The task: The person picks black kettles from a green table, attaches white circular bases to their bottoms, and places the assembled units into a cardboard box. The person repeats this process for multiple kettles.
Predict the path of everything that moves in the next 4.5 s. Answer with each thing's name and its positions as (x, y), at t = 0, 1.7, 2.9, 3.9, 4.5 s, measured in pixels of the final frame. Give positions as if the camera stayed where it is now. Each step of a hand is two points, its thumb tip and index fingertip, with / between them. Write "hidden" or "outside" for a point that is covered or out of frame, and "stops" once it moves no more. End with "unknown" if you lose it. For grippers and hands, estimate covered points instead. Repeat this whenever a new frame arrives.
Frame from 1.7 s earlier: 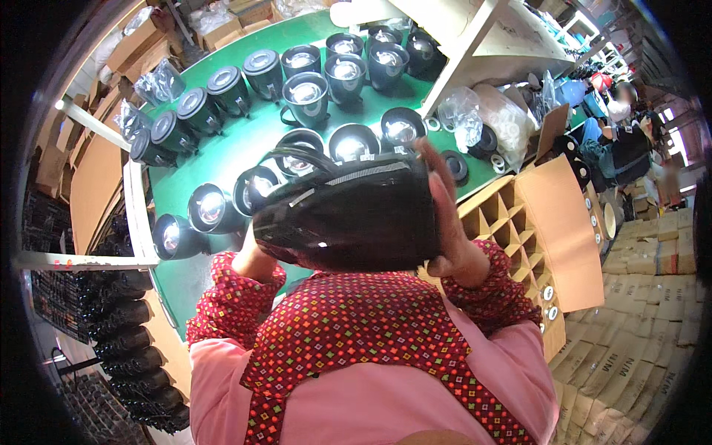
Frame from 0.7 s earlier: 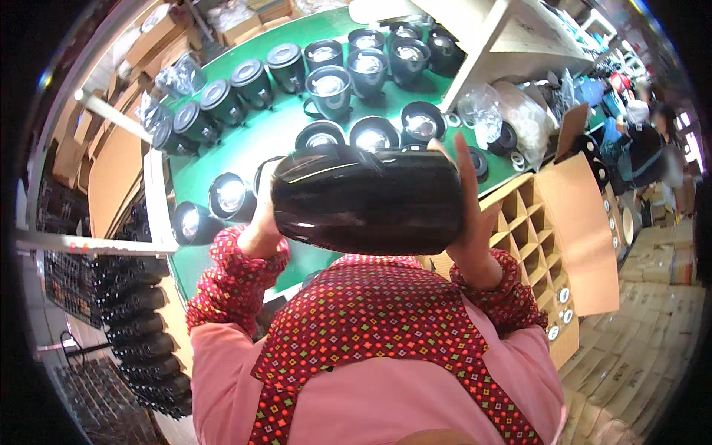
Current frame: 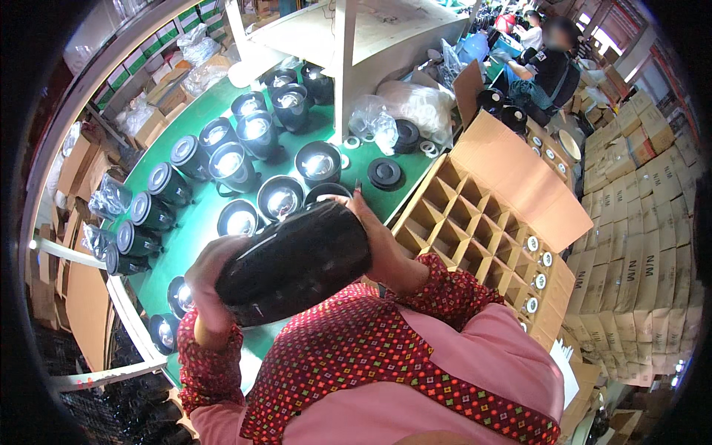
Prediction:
black kettle with fitted base: (294, 263) (285, 272) (296, 306) (178, 266) (126, 292)
left hand: (248, 268)/(243, 239) (218, 290)/(246, 264) (242, 303)/(266, 276) (140, 302)/(159, 280) (123, 335)/(132, 333)
right hand: (349, 218)/(323, 195) (332, 308)/(289, 232) (354, 350)/(318, 319) (229, 295)/(215, 189) (165, 306)/(121, 262)

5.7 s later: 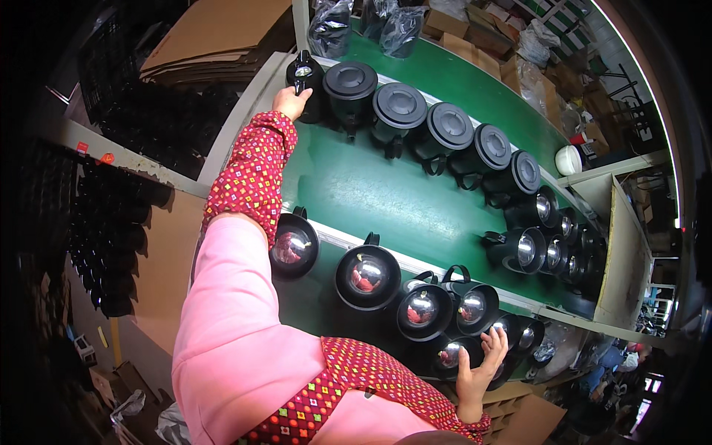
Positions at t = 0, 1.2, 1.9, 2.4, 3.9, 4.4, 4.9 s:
black kettle with fitted base: (305, 82) (283, 307) (296, 78) (315, 89) (308, 90) stops
bunch of black kettle shells: hidden hidden (130, 203) (130, 203) (130, 203) (116, 219) (142, 230)
bunch of black kettle shells: hidden hidden (234, 136) (234, 136) (234, 136) (233, 146) (222, 159)
left hand: (307, 88)/(298, 96) (240, 312)/(263, 300) (187, 305)/(197, 302) (199, 315)/(209, 315) (130, 211)/(118, 223) (131, 222)/(120, 226) (145, 226)/(139, 194)
right hand: (461, 351)/(490, 329) (338, 341)/(375, 223) (296, 95)/(302, 49) (316, 96)/(323, 54) (183, 167)/(187, 129) (211, 145)/(214, 120) (195, 164)/(196, 141)

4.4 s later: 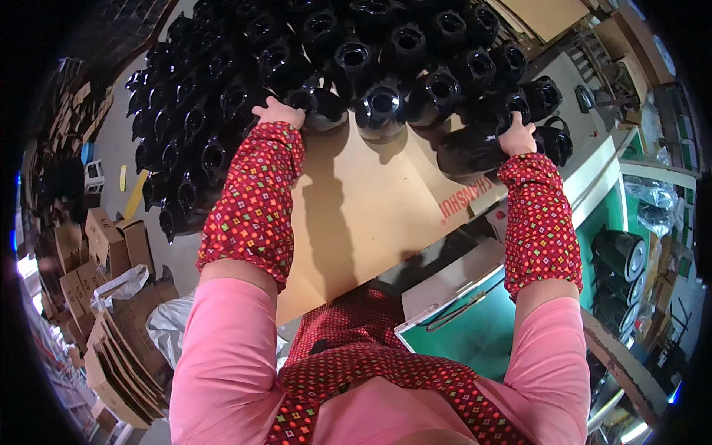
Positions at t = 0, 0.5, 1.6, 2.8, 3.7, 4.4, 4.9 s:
open black kettle with silver liner: (521, 325) (521, 325) (521, 325) (521, 325) (560, 319) (568, 323) (555, 374)
bunch of black kettle shells: (296, 112) (343, 168) (394, 326) (485, 278) stops
bunch of black kettle shells: (484, 136) (478, 148) (458, 376) (506, 353) stops
left hand: (297, 116)/(265, 104) (343, 157)/(363, 102) (363, 367)/(417, 347) (465, 415)/(502, 419) (552, 324)/(561, 325) (558, 322)/(573, 324) outside
right hand: (494, 136)/(514, 113) (485, 156)/(504, 131) (454, 432)/(478, 424) (494, 416)/(521, 415) (446, 424)/(450, 428) (404, 444)/outside outside

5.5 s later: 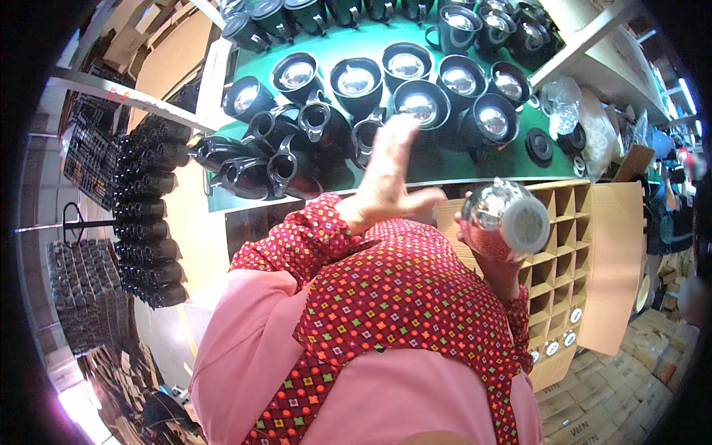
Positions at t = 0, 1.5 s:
single black kettle shell: (370, 140) (508, 237)
silver glass liner with white ring: (504, 220) (515, 271)
left hand: (433, 199)/(413, 125) (493, 279)/(523, 184)
right hand: (491, 238)/(494, 198) (494, 259)/(502, 232)

